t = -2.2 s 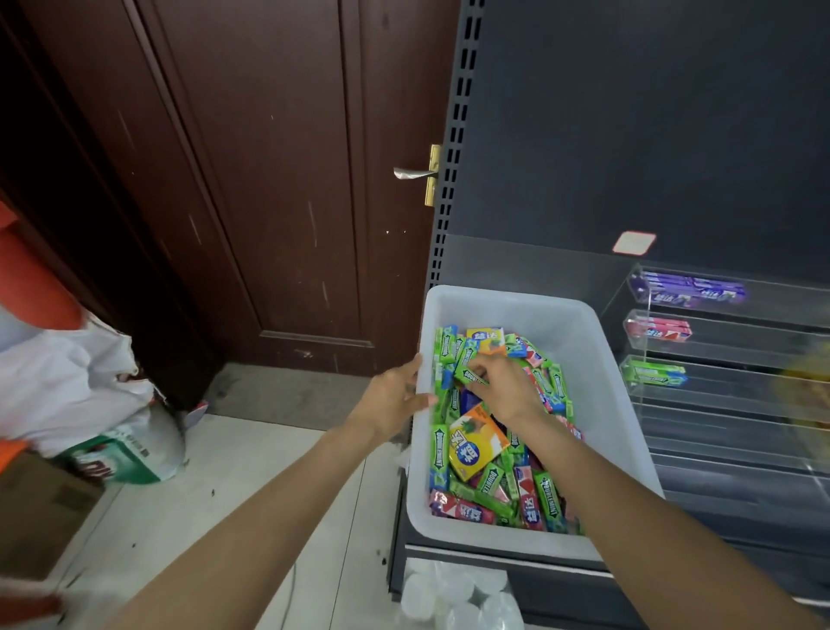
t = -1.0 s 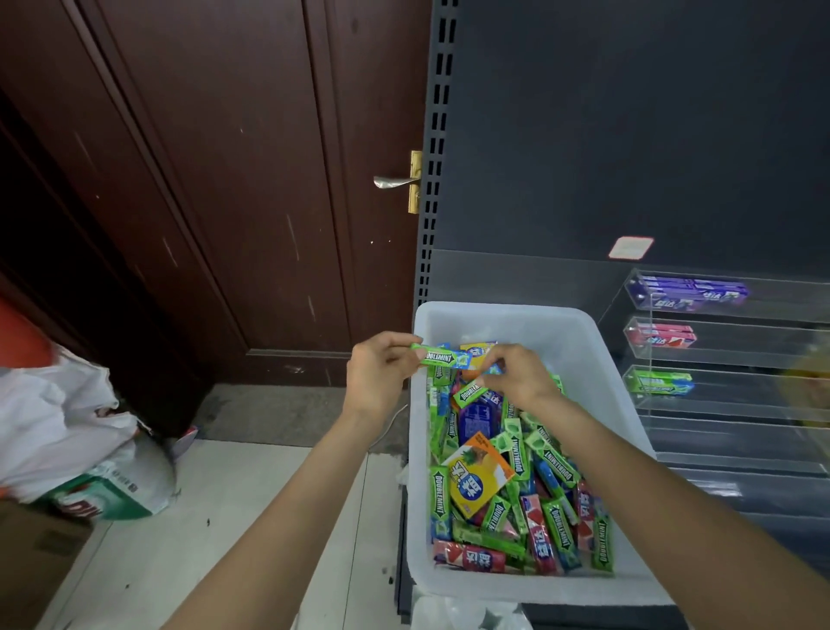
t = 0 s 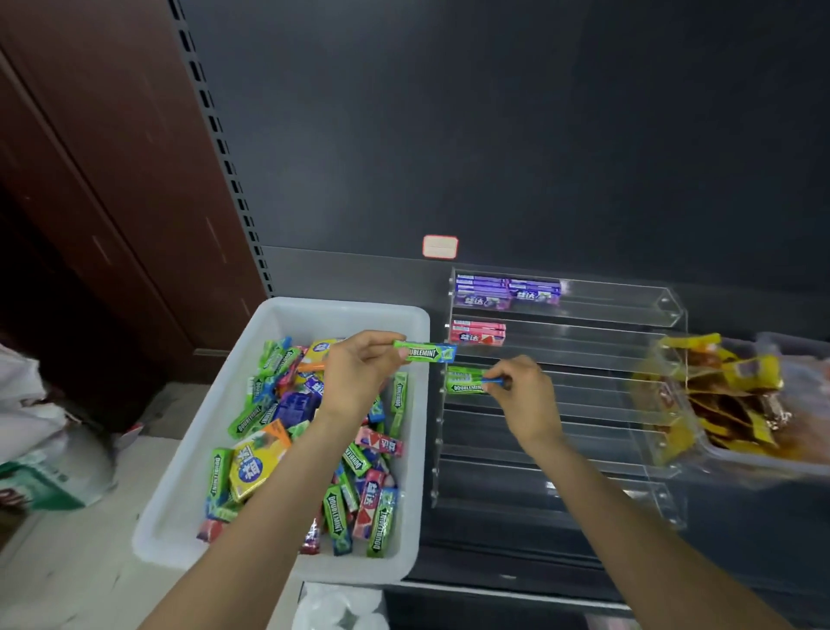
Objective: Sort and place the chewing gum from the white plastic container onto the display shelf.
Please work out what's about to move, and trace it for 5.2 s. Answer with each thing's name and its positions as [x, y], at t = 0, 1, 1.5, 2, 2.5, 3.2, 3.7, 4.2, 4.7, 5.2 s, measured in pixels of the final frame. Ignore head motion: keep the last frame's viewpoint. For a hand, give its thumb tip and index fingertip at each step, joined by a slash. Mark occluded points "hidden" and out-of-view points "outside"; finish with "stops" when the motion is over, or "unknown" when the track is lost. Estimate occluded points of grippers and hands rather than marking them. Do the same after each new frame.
green and blue Doublemint gum pack: [425, 351] [481, 378] [465, 387] [479, 384] [479, 384] hidden hidden hidden hidden hidden
green and blue Doublemint gum pack: hidden hidden hidden hidden [346, 407] [364, 368] [377, 364] [513, 358] [534, 377] [528, 379]
green and blue Doublemint gum pack: hidden hidden hidden hidden hidden [332, 400] [334, 398] [440, 332] [490, 339] [505, 348]
left hand: [407, 353]/[404, 340] [443, 370]/[439, 333] [445, 379]/[460, 349] [305, 389]/[313, 374] [305, 422]/[299, 375] [330, 397]/[335, 379] [339, 389]/[346, 379] [428, 321]/[421, 314] [475, 329]/[470, 322] [491, 338]/[485, 329]
right hand: [485, 386]/[484, 376] [508, 378]/[503, 368] [476, 398]/[472, 381] [360, 377]/[352, 360] [334, 418]/[340, 394] [378, 351]/[381, 349] [394, 350]/[392, 345] [536, 358]/[533, 348] [553, 381]/[553, 369] [555, 386]/[548, 380]

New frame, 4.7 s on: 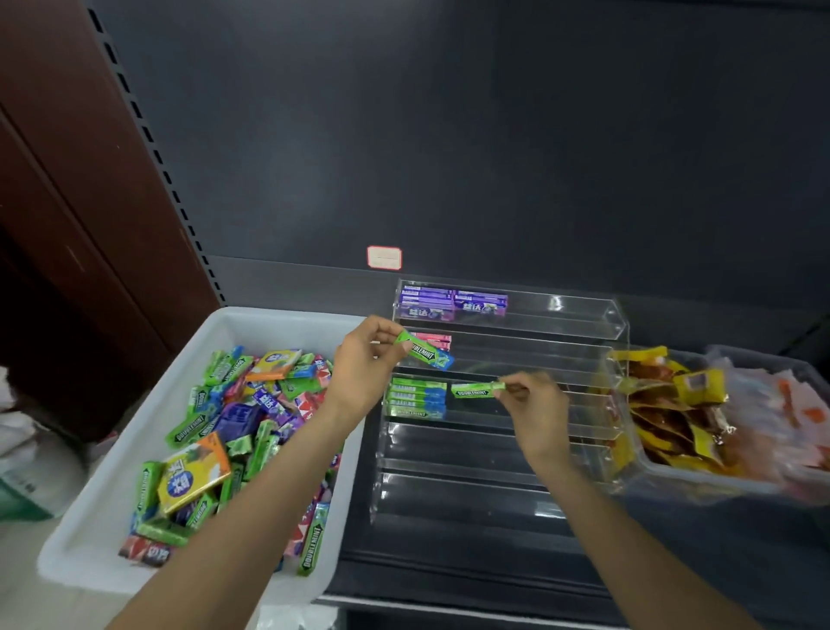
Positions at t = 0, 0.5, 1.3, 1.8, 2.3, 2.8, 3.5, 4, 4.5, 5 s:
green and blue Doublemint gum pack: [425, 351] [441, 360] [476, 399] [467, 399] [479, 401] [479, 401] [479, 401] [479, 401] hidden hidden
green and blue Doublemint gum pack: hidden hidden hidden hidden hidden [255, 436] [285, 398] [294, 394] [423, 387] [473, 400]
green and blue Doublemint gum pack: hidden hidden hidden hidden hidden hidden [238, 445] [240, 430] [334, 359] [411, 364]
left hand: [409, 341]/[403, 334] [425, 350]/[418, 341] [433, 427]/[438, 375] [433, 419]/[441, 376] [247, 406]/[254, 382] [241, 442]/[243, 395] [258, 457]/[276, 426] [261, 429]/[259, 412] [338, 349]/[337, 332] [404, 351]/[397, 339]
right hand: [496, 393]/[498, 381] [498, 399]/[494, 392] [494, 401]/[491, 390] [478, 396]/[480, 380] [305, 389]/[297, 373] [252, 429]/[266, 422] [307, 391]/[307, 383] [320, 390]/[320, 381] [448, 390]/[446, 375] [494, 401]/[487, 392]

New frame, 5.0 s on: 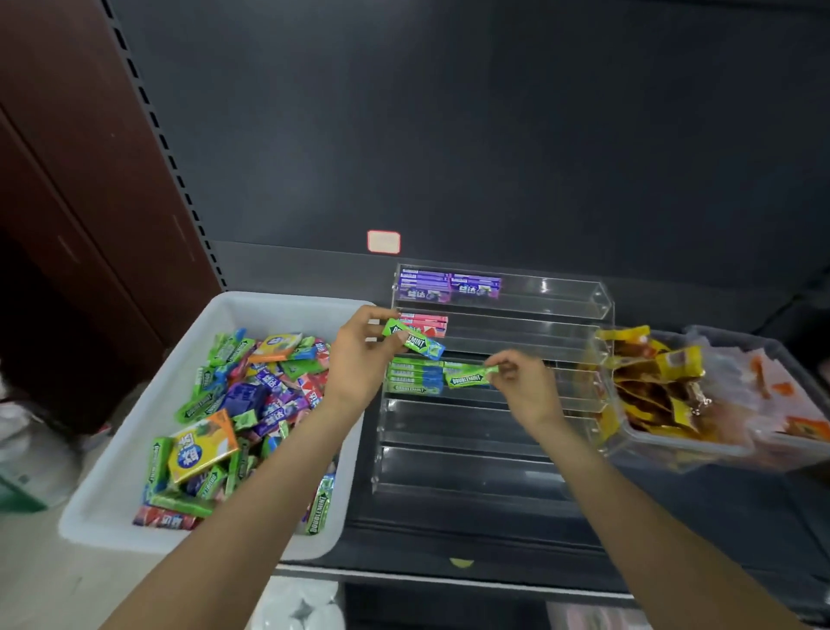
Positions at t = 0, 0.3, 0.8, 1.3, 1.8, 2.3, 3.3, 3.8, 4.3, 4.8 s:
green and blue Doublemint gum pack: [414, 339] [418, 349] [453, 359] [474, 381] [464, 381] [457, 378] hidden hidden hidden hidden
green and blue Doublemint gum pack: hidden hidden hidden hidden hidden [289, 350] [298, 335] [303, 318] [416, 316] [532, 368]
green and blue Doublemint gum pack: hidden hidden hidden hidden hidden hidden [235, 339] [260, 340] [361, 310] [451, 339]
left hand: [405, 329]/[399, 318] [410, 341]/[403, 329] [446, 355]/[439, 342] [436, 414]/[439, 362] [427, 392]/[430, 351] [252, 371]/[252, 339] [238, 365]/[249, 326] [235, 334]/[246, 328] [340, 310]/[338, 297] [431, 337]/[435, 325]
right hand: [490, 378]/[482, 370] [482, 381]/[480, 377] [468, 364]/[462, 352] [490, 387]/[483, 376] [464, 386]/[460, 372] [306, 349]/[309, 329] [311, 338]/[311, 328] [313, 326]/[314, 312] [424, 324]/[434, 315] [546, 372]/[548, 359]

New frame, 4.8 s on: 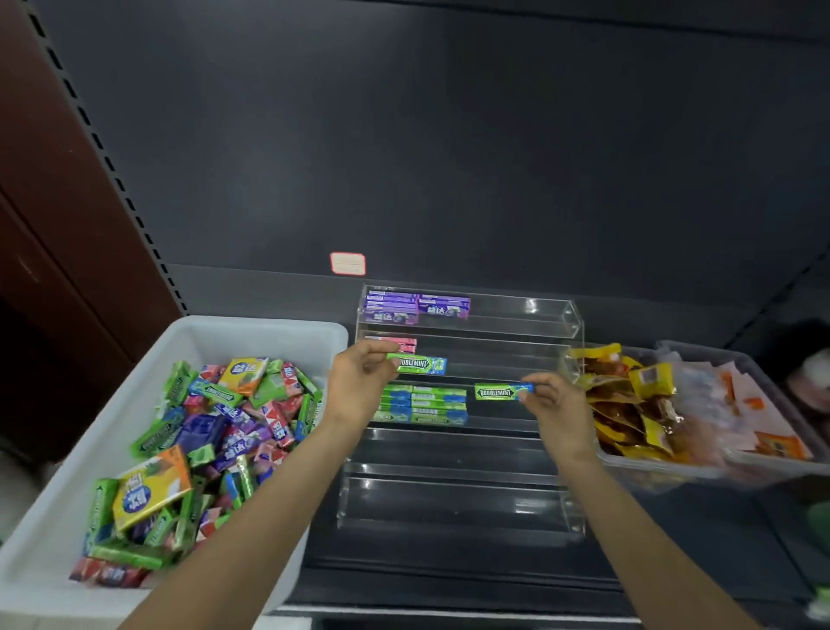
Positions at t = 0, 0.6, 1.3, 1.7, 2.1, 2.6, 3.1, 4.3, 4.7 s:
green and blue Doublemint gum pack: [503, 391] [491, 398] [491, 407] [491, 407] [491, 407] [491, 407] [491, 407] hidden hidden
green and blue Doublemint gum pack: [418, 364] [444, 377] [502, 394] [494, 398] [491, 398] [501, 399] [501, 399] hidden hidden
green and blue Doublemint gum pack: [217, 394] [217, 394] [217, 394] [217, 394] [217, 394] [221, 395] [226, 396] [204, 351] [213, 340]
green and blue Doublemint gum pack: hidden hidden hidden hidden hidden hidden hidden [267, 373] [266, 346]
left hand: [397, 362]/[400, 350] [423, 375]/[427, 361] [444, 408]/[448, 377] [446, 424]/[444, 380] [444, 410]/[441, 377] [235, 411]/[239, 393] [198, 420]/[202, 375] [190, 347]/[202, 334] [204, 337]/[218, 322]
right hand: [518, 395]/[519, 382] [518, 397]/[519, 390] [515, 399]/[512, 383] [507, 403]/[505, 386] [497, 403]/[499, 393] [308, 386]/[302, 378] [228, 409]/[237, 373] [270, 369]/[274, 363] [273, 359]/[281, 340]

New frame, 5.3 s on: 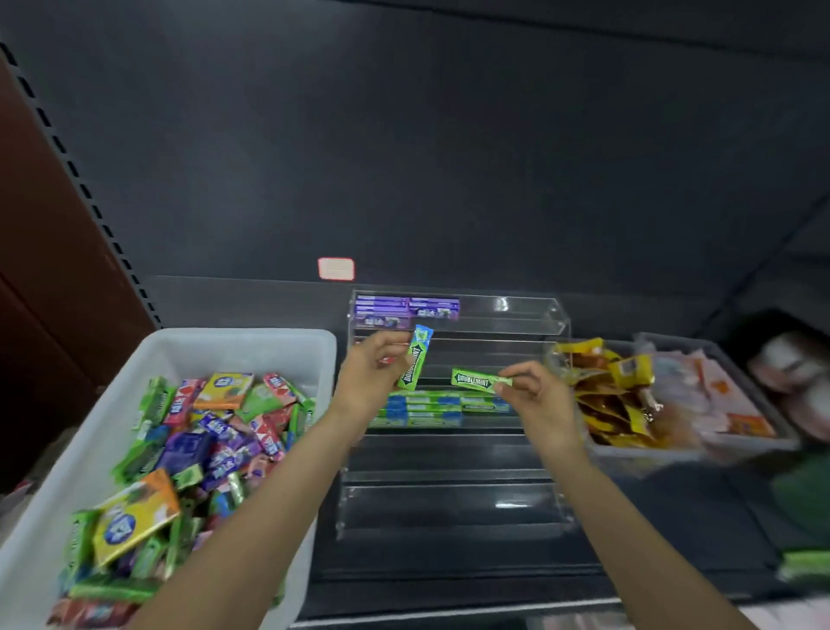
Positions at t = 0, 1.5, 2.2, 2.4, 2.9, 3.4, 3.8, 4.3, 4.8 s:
green and blue Doublemint gum pack: [415, 357] [509, 403] [499, 410] [498, 412] [501, 415] hidden hidden hidden hidden
green and blue Doublemint gum pack: [480, 381] [502, 423] [502, 423] [502, 423] [502, 423] hidden hidden hidden hidden
green Doublemint gum pack: hidden hidden hidden hidden hidden hidden hidden [204, 381] [71, 392]
left hand: [413, 356]/[415, 336] [453, 417]/[455, 379] [454, 438]/[456, 392] [456, 436]/[457, 392] [291, 416]/[288, 394] [228, 415]/[223, 367] [233, 427]/[229, 377] [185, 386]/[198, 365] [44, 402]/[62, 389]
right hand: [494, 390]/[499, 379] [516, 399]/[520, 391] [506, 415]/[499, 405] [498, 419]/[496, 404] [360, 402]/[351, 389] [256, 405]/[286, 373] [267, 407]/[282, 394] [210, 385]/[209, 375] [132, 431]/[166, 374]

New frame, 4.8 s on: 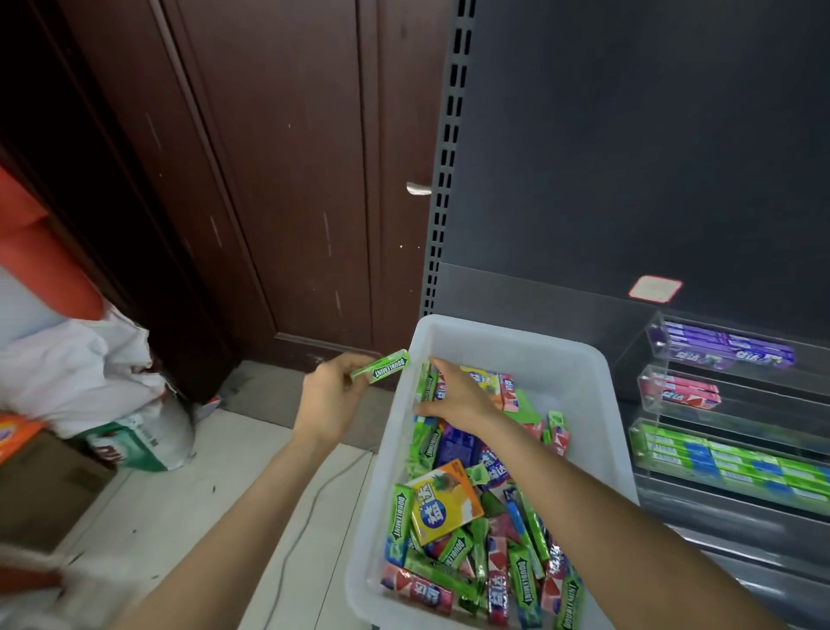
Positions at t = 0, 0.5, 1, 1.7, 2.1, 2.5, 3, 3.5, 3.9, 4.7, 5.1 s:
green Doublemint gum pack: [383, 366] [398, 361] [568, 362] [696, 457] [668, 451] [671, 456] [697, 458] [688, 495] [654, 488] [671, 494] [671, 494]
green Doublemint gum pack: [427, 383] [445, 367] [617, 390] [694, 506] [664, 494] [661, 492] [677, 510] stops
left hand: [364, 371]/[375, 362] [380, 365]/[390, 358] [550, 366]/[561, 360] [680, 466]/[686, 453] [654, 456]/[656, 443] [657, 457]/[658, 445] [680, 465]/[678, 451] [646, 493]/[624, 439] [644, 502]/[614, 436] [486, 468]/[471, 436] [412, 493]/[389, 411]
right hand: [410, 409]/[427, 358] [435, 375]/[434, 362] [637, 400]/[641, 382] [727, 516]/[719, 494] [699, 505]/[702, 498] [705, 507]/[696, 483] [724, 490]/[706, 470] [714, 509]/[697, 486] [680, 502]/[670, 490] [579, 491]/[560, 462] [479, 475]/[476, 446]

